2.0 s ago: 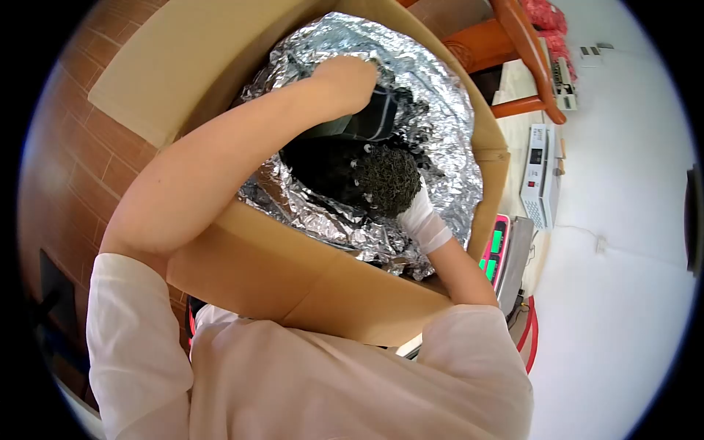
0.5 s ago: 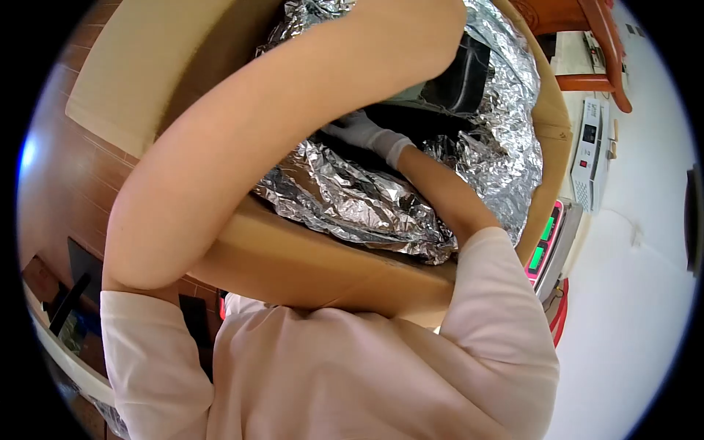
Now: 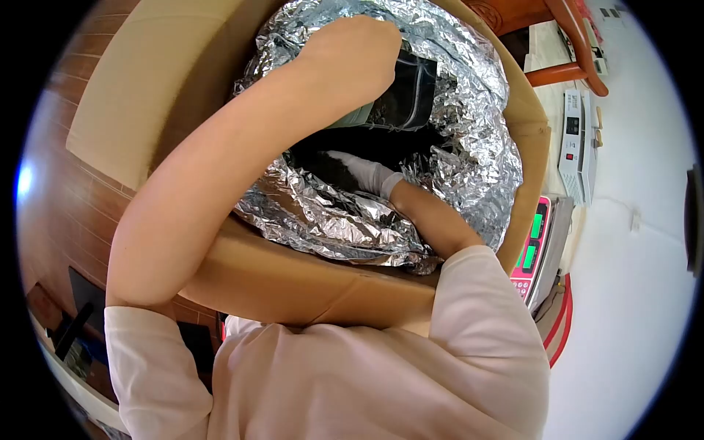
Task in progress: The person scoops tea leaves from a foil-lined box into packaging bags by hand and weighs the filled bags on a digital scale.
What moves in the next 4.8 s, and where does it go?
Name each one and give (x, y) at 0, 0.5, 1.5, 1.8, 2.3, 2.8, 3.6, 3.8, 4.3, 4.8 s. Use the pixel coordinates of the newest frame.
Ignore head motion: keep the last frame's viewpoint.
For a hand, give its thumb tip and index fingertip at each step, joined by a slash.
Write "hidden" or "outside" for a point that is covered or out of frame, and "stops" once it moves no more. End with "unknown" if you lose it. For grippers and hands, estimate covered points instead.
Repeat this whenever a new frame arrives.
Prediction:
silver-green tea pouch: (385, 104) (376, 102) (356, 115) (351, 84) (356, 101) (389, 103) (575, 156) (624, 225) (590, 275) (590, 280)
handful of dark tea leaves: (328, 172) (386, 161) (443, 139) (455, 156) hidden hidden hidden hidden hidden hidden
left hand: (379, 53)/(381, 43) (362, 66)/(365, 62) (370, 85)/(368, 86) (370, 45)/(374, 43) (382, 78)/(382, 81) (419, 96)/(421, 76) (439, 63)/(444, 54) (438, 73)/(441, 68) (423, 85)/(426, 83) (418, 85)/(422, 83)
right hand: (327, 153)/(313, 164) (391, 131)/(360, 137) (453, 123)/(432, 106) (465, 137)/(444, 115) (439, 165)/(425, 166) (420, 191)/(454, 175) (649, 238)/(645, 221) (667, 289)/(665, 274) (625, 299)/(624, 294) (626, 310)/(629, 306)

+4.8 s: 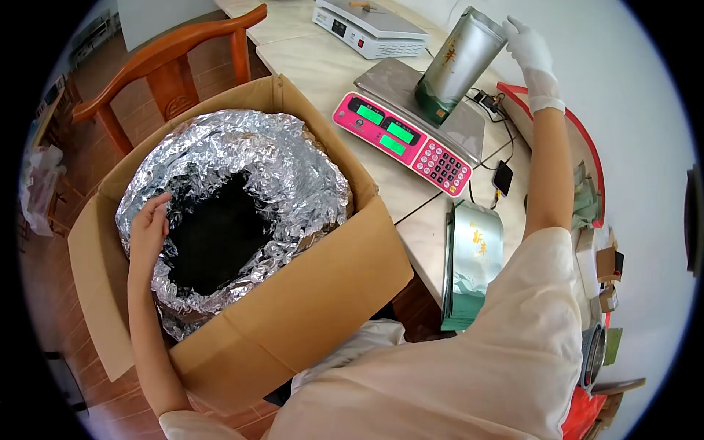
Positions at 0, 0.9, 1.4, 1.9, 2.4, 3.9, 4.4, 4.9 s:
left hand: (162, 206)/(169, 198) (164, 207)/(172, 199) (157, 202)/(164, 198) (140, 197)/(144, 191) (146, 195)/(150, 187) (156, 215)/(161, 213) (157, 209)/(163, 206) (166, 191)/(189, 194)
right hand: (505, 23)/(509, 19) (504, 10)/(504, 16) (283, 123)/(276, 124) (246, 273)/(242, 271) (234, 260)/(235, 259) (488, 19)/(489, 18) outside (153, 127)/(139, 146)

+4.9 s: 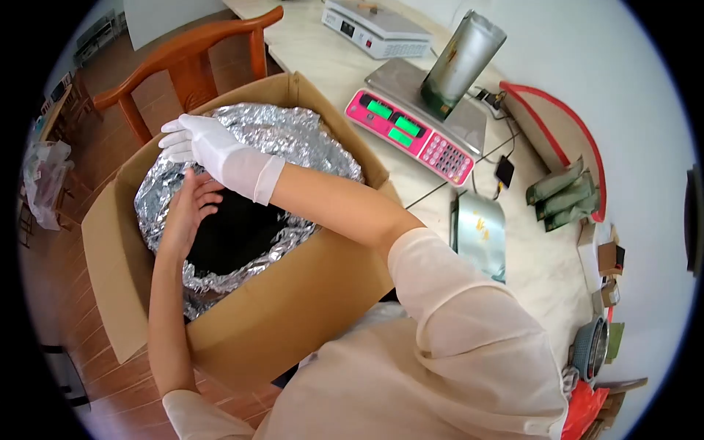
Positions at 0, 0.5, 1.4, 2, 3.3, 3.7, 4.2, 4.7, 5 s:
silver-green tea pouch: (462, 66) (462, 66) (459, 64) (237, 101) (254, 211) (237, 203) (227, 196) (232, 227) (233, 222)
left hand: (195, 170)/(215, 175) (209, 187)/(213, 183) (218, 191)/(226, 190) (169, 184)/(152, 143) (211, 199)/(205, 197) (194, 195)/(181, 192) (185, 176)/(181, 173) (216, 192)/(207, 190) (221, 201)/(208, 194)
right hand: (184, 113)/(168, 130) (205, 110)/(180, 127) (493, 31)/(500, 34) (271, 39)/(265, 21) (222, 189)/(226, 179) (220, 170)/(218, 161) (224, 148)/(228, 145) (222, 203)/(217, 181) (232, 187)/(242, 177)

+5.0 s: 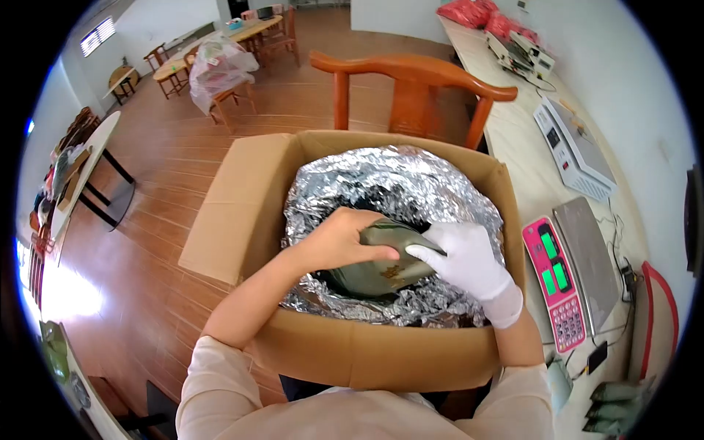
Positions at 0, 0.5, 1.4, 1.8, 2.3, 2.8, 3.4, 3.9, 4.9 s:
silver-green tea pouch: (380, 262) (392, 256) (396, 271) (391, 275) (389, 274) (395, 267) (384, 273) (375, 274) (384, 273)
left hand: (395, 254)/(386, 236) (393, 227)/(380, 226) (397, 246)/(394, 243) (391, 252)/(389, 248) (382, 255)/(377, 252) (387, 250)/(387, 248) (389, 253)/(385, 247) (391, 259)/(377, 251) (391, 253)/(379, 244)
right hand: (413, 250)/(425, 247) (414, 240)/(424, 234) (409, 253)/(420, 249) (403, 261)/(415, 258) (400, 264)/(413, 265) (408, 257)/(424, 258) (407, 253)/(414, 253) (414, 253)/(414, 248) (414, 247)/(415, 245)

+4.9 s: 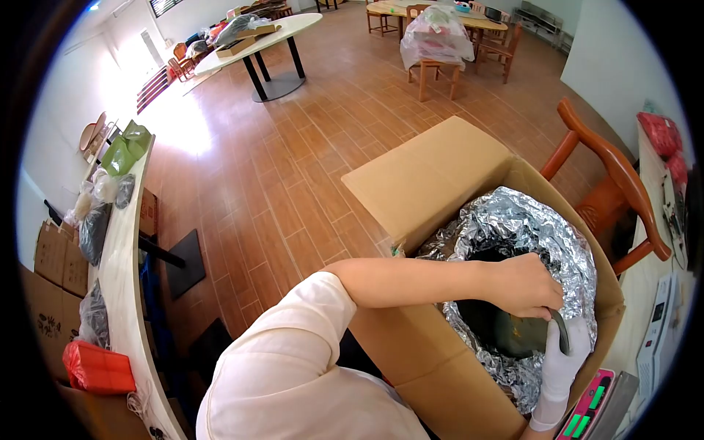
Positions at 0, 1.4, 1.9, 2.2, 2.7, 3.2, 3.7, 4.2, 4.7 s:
silver-green tea pouch: (524, 330) (513, 321) (506, 327) (518, 322) (527, 316) (550, 304) (542, 283) (531, 342) outside
left hand: (545, 320)/(541, 307) (537, 307)/(536, 299) (528, 314)/(530, 310) (538, 307)/(537, 302) (545, 289)/(544, 284) (553, 253)/(550, 241) (561, 227)/(557, 232) (544, 320)/(550, 320) (549, 231)/(548, 234)
right hand: (555, 327)/(557, 326) (545, 326)/(549, 327) (537, 329)/(544, 331) (548, 329)/(555, 329) (570, 326)/(576, 335) (591, 335)/(596, 330) (576, 317)/(575, 317) (548, 342)/(554, 343) unknown

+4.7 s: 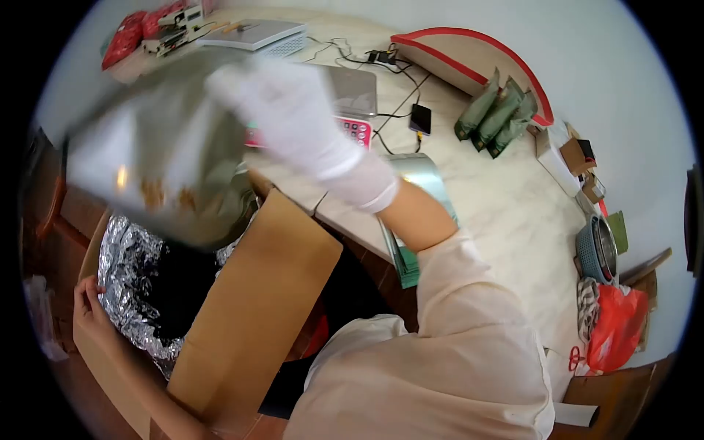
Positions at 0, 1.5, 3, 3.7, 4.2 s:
silver-green tea pouch: (165, 154) (530, 126) (514, 140) stops
silver-green tea pouch: (424, 203) (424, 203) (91, 288) (105, 283) (113, 288)
left hand: (89, 283)/(93, 280) (149, 286)/(151, 291) (82, 295)/(91, 291) (92, 282)/(112, 270) (97, 285)/(119, 274)
right hand: (229, 107)/(221, 94) (508, 137)/(520, 133) (92, 225)/(79, 215) (118, 287)/(125, 276) (121, 283)/(131, 281)

